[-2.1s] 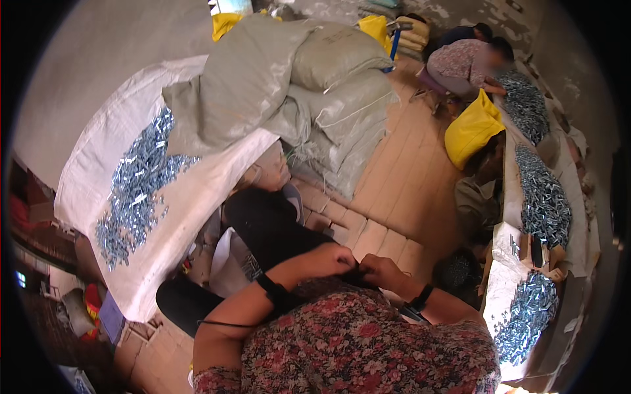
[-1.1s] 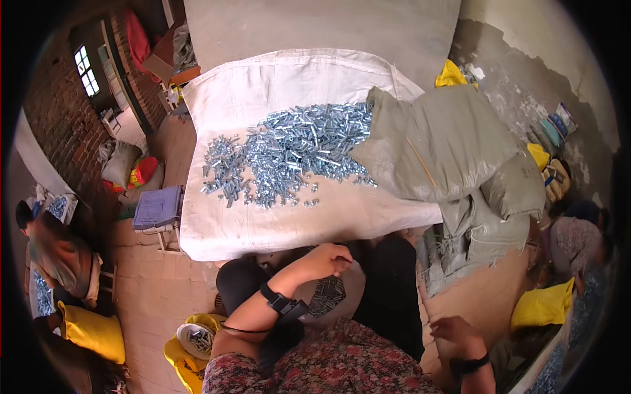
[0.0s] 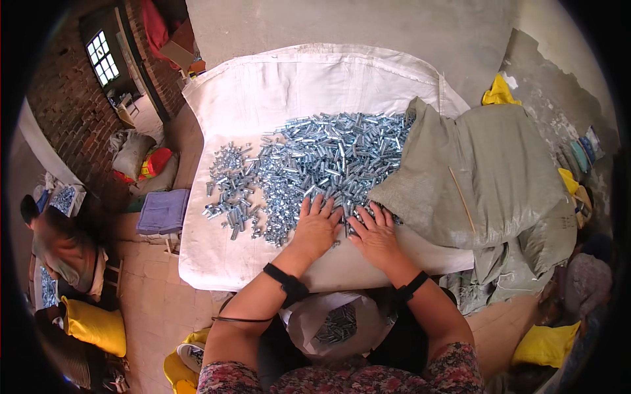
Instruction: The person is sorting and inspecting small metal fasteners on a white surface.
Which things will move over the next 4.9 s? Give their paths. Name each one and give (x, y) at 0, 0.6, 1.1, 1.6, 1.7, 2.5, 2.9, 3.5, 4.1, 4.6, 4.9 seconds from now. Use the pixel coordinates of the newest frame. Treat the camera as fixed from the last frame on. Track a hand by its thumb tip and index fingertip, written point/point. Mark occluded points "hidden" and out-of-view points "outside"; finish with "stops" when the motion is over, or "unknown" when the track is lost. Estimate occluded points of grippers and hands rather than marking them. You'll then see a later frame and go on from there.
small silver metal sleeve anchor: hidden hidden hidden hidden (332, 242) (350, 244) (352, 247) hidden hidden hidden hidden
left hand: (339, 226)/(339, 208) (355, 171)/(351, 150) (342, 210)/(345, 195) (327, 247)/(325, 243) (330, 246)/(328, 242) (344, 248)/(346, 247) (346, 250)/(347, 248) (321, 257)/(324, 253) (319, 254)/(318, 252) (315, 257)/(312, 256) (315, 257)/(313, 257)
right hand: (352, 235)/(351, 217) (373, 235)/(372, 222) (360, 252)/(363, 247) (355, 253)/(358, 250) (357, 247)/(357, 243) (359, 238)/(354, 240) (359, 243)/(359, 244) (329, 264)/(329, 263) (314, 243)/(314, 243) stops

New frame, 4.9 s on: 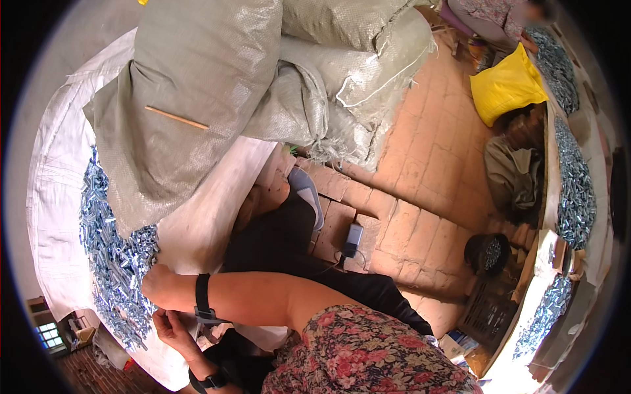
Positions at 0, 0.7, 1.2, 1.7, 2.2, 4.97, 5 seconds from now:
small silver metal sleeve anchor: hidden hidden hidden (176, 305) (183, 319) hidden hidden
left hand: (167, 308)/(168, 308) (170, 308)/(167, 305) (170, 309)/(167, 306) (178, 309)/(176, 309) (185, 321)/(181, 319) (192, 308)/(189, 305) (182, 305)/(179, 303)
right hand: (160, 294)/(161, 292) (161, 297)/(159, 293) (164, 299)/(166, 296) (294, 256)/(301, 251) (313, 231)/(318, 223) (223, 140)/(227, 129) (222, 139)/(226, 128)

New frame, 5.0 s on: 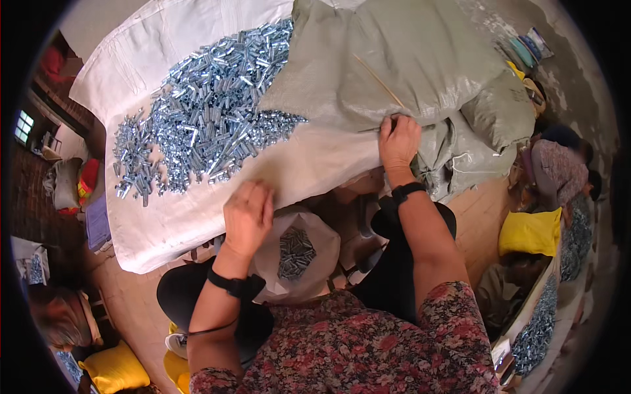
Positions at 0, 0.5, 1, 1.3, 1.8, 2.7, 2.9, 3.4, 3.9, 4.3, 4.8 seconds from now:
left hand: (270, 193)/(270, 189) (275, 174)/(271, 172) (271, 173)/(269, 171) (259, 176)/(260, 171) (237, 184)/(241, 178) (239, 184)/(238, 182) (234, 184)/(232, 182) (244, 176)/(249, 170) (244, 180)/(247, 175) (243, 182)/(245, 177) (246, 181)/(250, 174)
right hand: (389, 121)/(394, 117) (395, 123)/(397, 112) (394, 125)/(397, 113) (409, 173)/(403, 184) (373, 198)/(380, 193) (385, 220)/(389, 217) (379, 214)/(383, 213) (383, 214)/(387, 210) (381, 184)/(383, 182) (378, 189)/(383, 186) (393, 205)/(401, 198)

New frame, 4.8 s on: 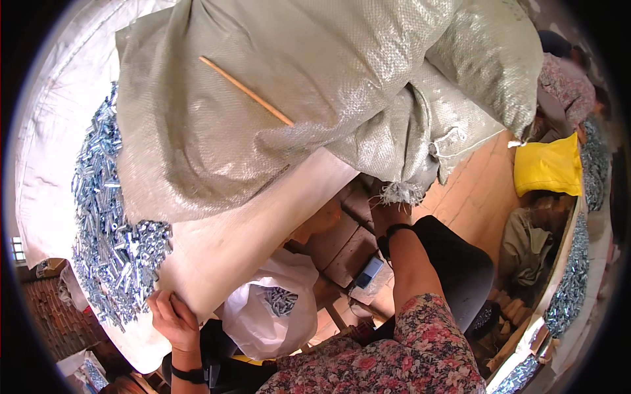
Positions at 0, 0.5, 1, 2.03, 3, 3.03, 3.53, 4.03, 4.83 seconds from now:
left hand: (170, 299)/(169, 290) (174, 293)/(173, 286) (170, 301)/(168, 294) (189, 267)/(185, 258) (124, 283)/(126, 282) (126, 286)/(127, 285) (152, 303)/(146, 299) (163, 303)/(152, 295) (157, 302)/(151, 299)
right hand: (374, 204)/(383, 190) (342, 242)/(351, 235) (336, 241)/(341, 214) (371, 257)/(374, 251) (171, 240)/(185, 233) (172, 243)/(186, 235) (165, 261)/(156, 245) (168, 263)/(156, 255) (181, 293)/(183, 281)

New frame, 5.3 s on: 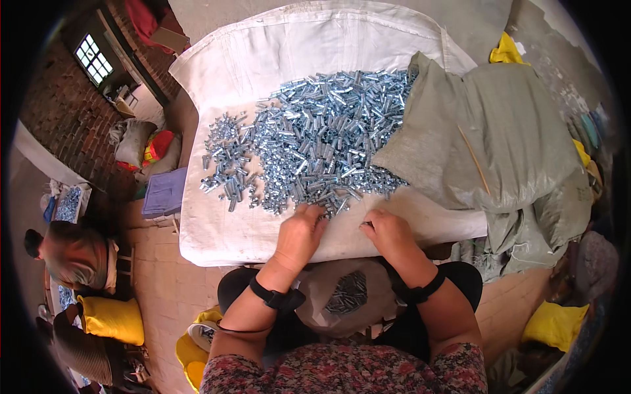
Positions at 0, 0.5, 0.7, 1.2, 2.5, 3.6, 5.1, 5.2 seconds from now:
small silver metal sleeve anchor: hidden hidden hidden hidden (336, 224) (359, 208) (357, 218) (357, 220)
left hand: (320, 219)/(317, 209) (315, 212)/(313, 205) (314, 209)/(314, 204) (343, 210)/(340, 203) (339, 223)/(338, 221) (345, 208)/(349, 209) (346, 214)/(346, 214) (348, 218)/(347, 216)
right hand: (363, 227)/(369, 222) (356, 210)/(360, 204) (354, 211)/(356, 204) (359, 202)/(358, 198) (345, 230)/(346, 228) (369, 203)/(363, 204) (365, 208)/(357, 213) (364, 209)/(357, 214)

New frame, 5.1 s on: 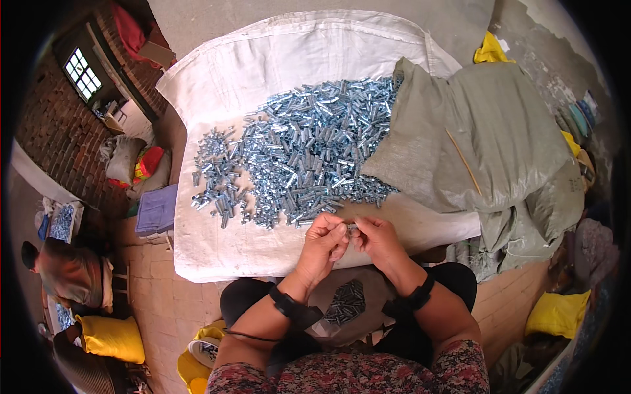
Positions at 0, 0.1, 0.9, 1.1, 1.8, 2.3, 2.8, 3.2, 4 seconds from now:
small silver metal sleeve anchor: hidden hidden hidden hidden (347, 219) (344, 217) (341, 221) (340, 231) hidden
left hand: (339, 224)/(339, 224) (341, 228)/(340, 226) (335, 208)/(336, 206) (338, 212)/(336, 206) (339, 222)/(337, 216) (335, 219)/(339, 216) (331, 219)/(334, 221) (339, 231)/(339, 229) (326, 211)/(331, 204)
right hand: (358, 217)/(350, 222) (357, 217)/(350, 223) (355, 203)/(368, 205) (352, 204)/(362, 201) (352, 209)/(347, 210) (353, 209)/(350, 215) (348, 216)/(351, 220) (347, 234)/(346, 229) (352, 207)/(359, 203)

